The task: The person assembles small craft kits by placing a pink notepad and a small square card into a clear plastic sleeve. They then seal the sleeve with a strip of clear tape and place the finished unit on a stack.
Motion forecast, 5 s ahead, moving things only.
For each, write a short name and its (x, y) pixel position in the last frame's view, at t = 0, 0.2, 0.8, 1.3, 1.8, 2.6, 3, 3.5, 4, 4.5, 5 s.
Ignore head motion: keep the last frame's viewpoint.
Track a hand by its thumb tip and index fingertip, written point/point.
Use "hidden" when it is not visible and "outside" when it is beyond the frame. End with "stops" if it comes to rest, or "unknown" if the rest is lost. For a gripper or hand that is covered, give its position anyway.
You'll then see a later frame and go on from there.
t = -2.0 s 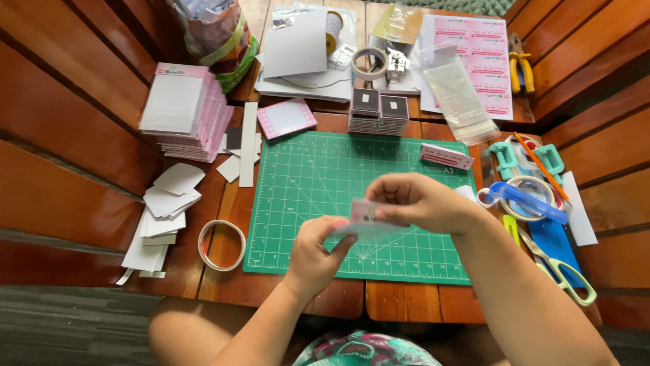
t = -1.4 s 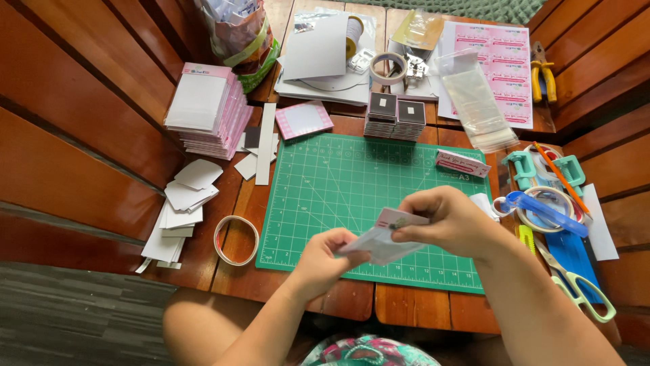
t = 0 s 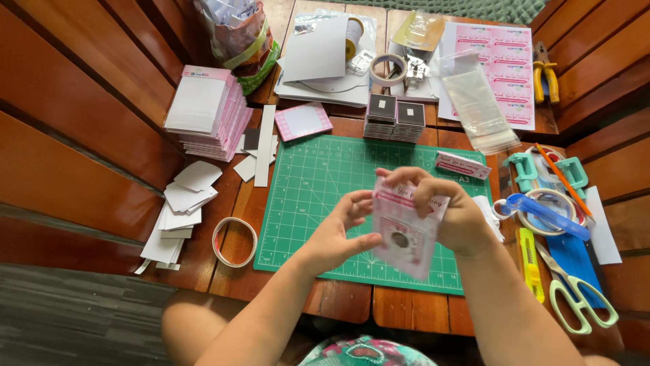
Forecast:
pink notepad kit in clear sleeve: (406, 228) (400, 226) (389, 216) (381, 207) (359, 190) (348, 193) (208, 91) (199, 94) stops
left hand: (383, 243)/(379, 199) (400, 249)/(397, 234) (394, 232)/(390, 220) (384, 223)/(380, 211) (356, 201)/(357, 192) (344, 204)/(341, 197) (198, 96)/(183, 77) (203, 90)/(198, 100) (223, 85)/(192, 75) (314, 143)/(308, 127) (306, 135)/(302, 136)
right hand: (404, 219)/(414, 223) (415, 196)/(422, 193) (408, 182)/(408, 172) (424, 174)/(422, 158) (378, 213)/(378, 203) (351, 257)/(351, 238) (386, 266)/(386, 251) (385, 263)/(385, 255) stops

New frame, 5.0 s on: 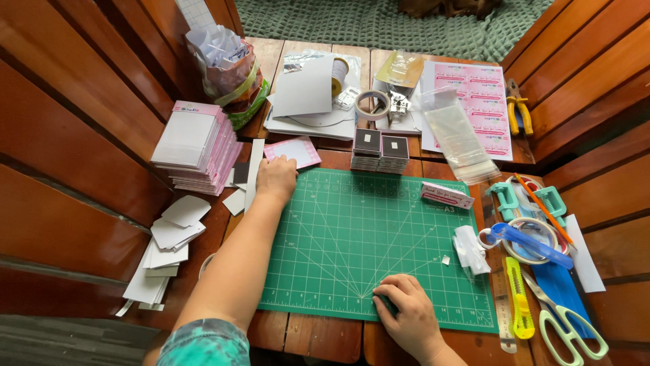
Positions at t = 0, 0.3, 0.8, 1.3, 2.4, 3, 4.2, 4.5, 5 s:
clear plastic sleeve: hidden hidden hidden hidden hidden (455, 139) (357, 208) (363, 239) (369, 233)
left hand: (294, 170)/(291, 170) (291, 167)/(288, 172) (333, 225)/(327, 209) (330, 221)/(325, 208) (330, 222)/(325, 212) (331, 223)/(324, 213) (382, 232)/(377, 210) (357, 228)/(359, 223) (378, 272)/(379, 256)
right hand: (375, 297)/(376, 294) (375, 297)/(376, 294) (437, 205)/(437, 200) (462, 172)/(457, 169) (490, 175)/(482, 171) (470, 177)/(471, 177) (400, 250)/(396, 250) (396, 262)/(393, 239) (385, 263)/(384, 252)

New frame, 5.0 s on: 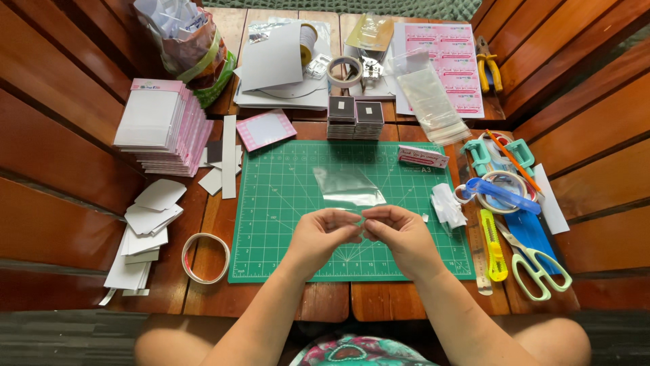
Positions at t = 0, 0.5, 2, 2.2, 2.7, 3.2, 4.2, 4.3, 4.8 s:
clear plastic sleeve: (348, 196) (352, 214) (330, 205) stops
left hand: (360, 232)/(359, 217) (344, 212)/(348, 212) (343, 232)/(331, 205) (348, 238)/(330, 206) (349, 241)/(330, 207) unknown
right hand: (365, 223)/(364, 213) (369, 229)/(365, 208) (354, 201)/(359, 194) (355, 201)/(359, 193) (357, 196)/(364, 190) stops

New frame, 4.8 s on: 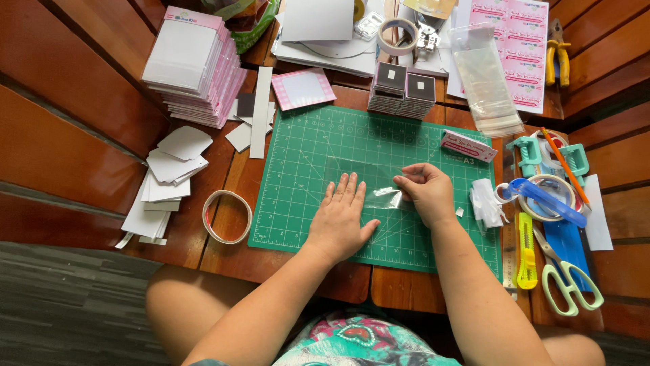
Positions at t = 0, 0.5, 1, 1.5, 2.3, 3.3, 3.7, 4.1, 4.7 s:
right hand: (395, 177)/(403, 172) (396, 177)/(404, 171) (399, 177)/(409, 169) (436, 210)/(435, 199) (413, 215)/(414, 206) (419, 211)/(419, 203) (419, 211)/(418, 203) (419, 212)/(418, 204) (460, 155)/(464, 142)

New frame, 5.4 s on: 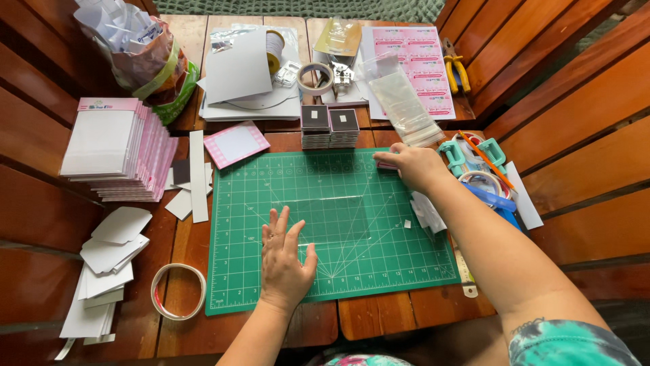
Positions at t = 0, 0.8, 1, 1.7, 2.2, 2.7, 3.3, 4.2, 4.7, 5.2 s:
folded pink thank-you header card: (393, 160) (420, 131) (398, 185) (348, 232) (346, 231) (349, 223) (347, 223) (346, 224) (346, 230) (350, 233)
left hand: (311, 247)/(305, 224) (311, 247)/(306, 225) (327, 241)/(320, 220) (334, 215)/(322, 207) (363, 228)/(368, 223) (367, 229)/(368, 222) (366, 231)/(365, 228) (363, 231)/(367, 230) (362, 230)/(365, 230) (356, 229)/(362, 230)
right hand: (405, 167)/(376, 157) (413, 151)/(419, 117) (397, 193)/(402, 155) (371, 233)/(372, 225) (366, 232)/(363, 220) (369, 236)/(364, 221) stops

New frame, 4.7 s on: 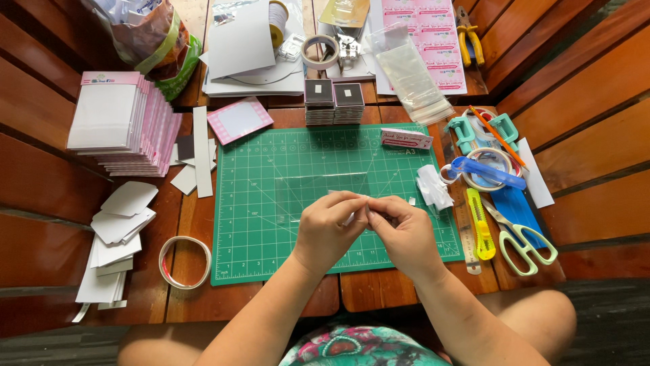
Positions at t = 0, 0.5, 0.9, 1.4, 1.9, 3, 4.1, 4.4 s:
folded pink thank-you header card: (348, 203) (352, 206) (403, 213) (545, 241) (515, 228) (399, 234) (415, 219) (375, 199)
white tape backing strip: hidden (349, 215) (390, 193) (440, 171) (445, 178) hidden hidden hidden
left hand: (363, 204)/(367, 204) (358, 202)/(364, 203) (377, 192)/(379, 191) (431, 171)/(434, 174) (440, 179)/(435, 182) (385, 247)/(394, 232) (347, 195)/(350, 186) (347, 198)/(350, 185)
right hand: (369, 214)/(363, 201) (368, 213)/(363, 199) (427, 214)/(427, 196) (577, 254)/(587, 242) (549, 243)/(556, 233) (406, 234)/(403, 221) (422, 221)/(432, 197) (383, 200)/(383, 181)

